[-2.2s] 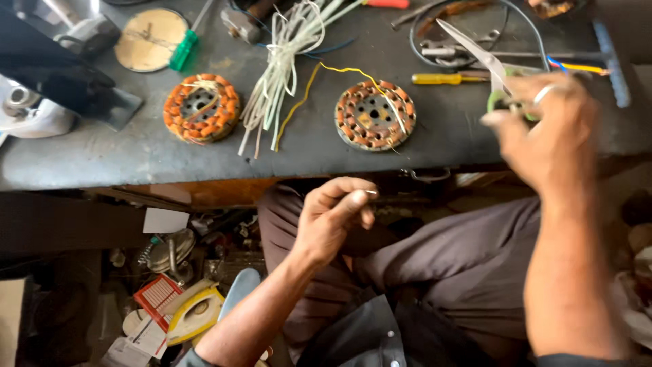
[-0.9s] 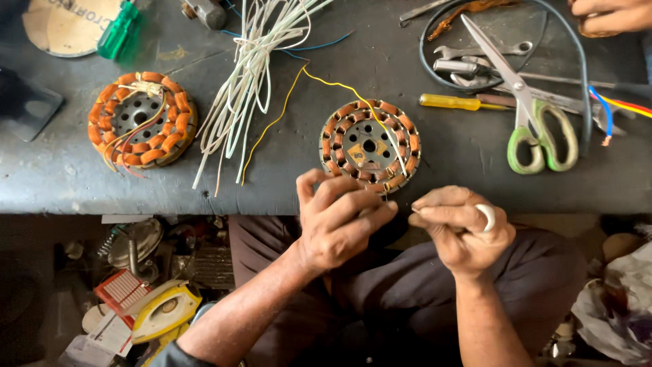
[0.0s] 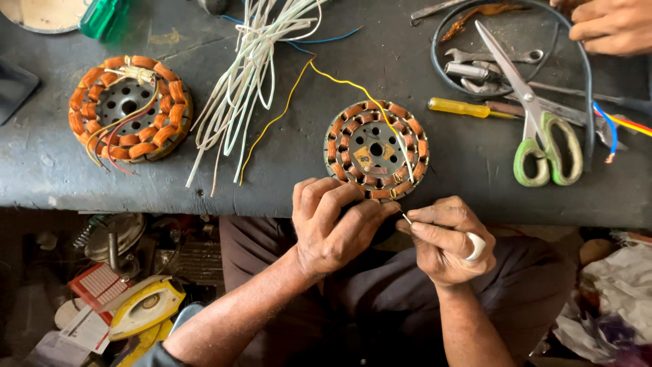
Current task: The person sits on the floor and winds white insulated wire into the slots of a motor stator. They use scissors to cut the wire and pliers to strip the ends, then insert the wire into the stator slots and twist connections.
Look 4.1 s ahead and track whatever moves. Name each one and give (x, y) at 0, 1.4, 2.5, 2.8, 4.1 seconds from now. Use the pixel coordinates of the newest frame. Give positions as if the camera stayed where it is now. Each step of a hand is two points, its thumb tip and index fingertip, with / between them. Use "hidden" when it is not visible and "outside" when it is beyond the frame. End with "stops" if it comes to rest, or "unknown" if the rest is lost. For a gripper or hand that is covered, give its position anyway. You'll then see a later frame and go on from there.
short white sleeve piece: (406, 218) (398, 209) (394, 204) (393, 205) hidden
left hand: (395, 206)/(380, 206) (379, 210)/(377, 206) (373, 207)/(374, 194) (368, 210)/(375, 194) (384, 212)/(386, 203)
right hand: (398, 219)/(416, 224) (395, 208)/(409, 212) (389, 199)/(401, 201) (389, 207)/(401, 195) (399, 218)/(407, 209)

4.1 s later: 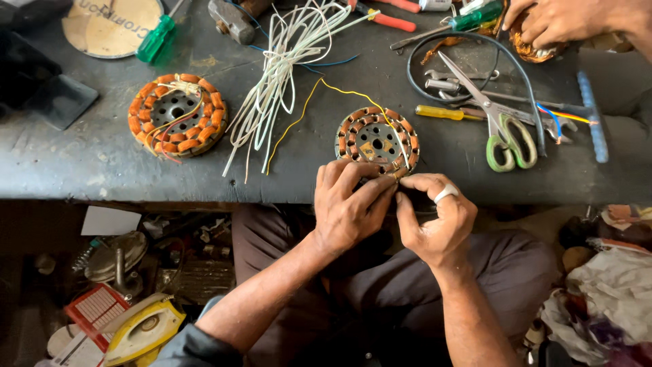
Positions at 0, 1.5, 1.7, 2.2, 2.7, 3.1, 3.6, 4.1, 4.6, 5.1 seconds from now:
yellow lead wire: (292, 124) (292, 124) (292, 124) (292, 124) (292, 124) (292, 124) (292, 124) (267, 122) (284, 186) (292, 181)
left hand: (390, 188)/(393, 176) (380, 196)/(379, 159) (389, 192)/(391, 170) (388, 190)/(388, 178) (391, 188)/(394, 176) (393, 187)/(399, 175) (313, 102)/(301, 91) (254, 15)/(251, 19) (369, 129)/(374, 127) (380, 168)/(385, 159)
right hand: (403, 190)/(409, 180) (402, 183)/(404, 175) (402, 182)/(404, 175) (405, 186)/(408, 181) (404, 185)/(406, 181) (406, 186)/(413, 185) (574, 196)/(532, 140) (622, 175)/(611, 125) outside/(549, 116) (417, 194)/(422, 167)

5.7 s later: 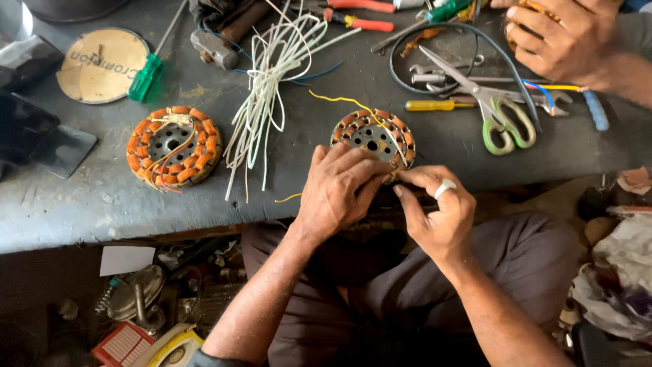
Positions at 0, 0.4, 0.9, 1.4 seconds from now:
yellow lead wire: (296, 195) (296, 196) (304, 191) (308, 188)

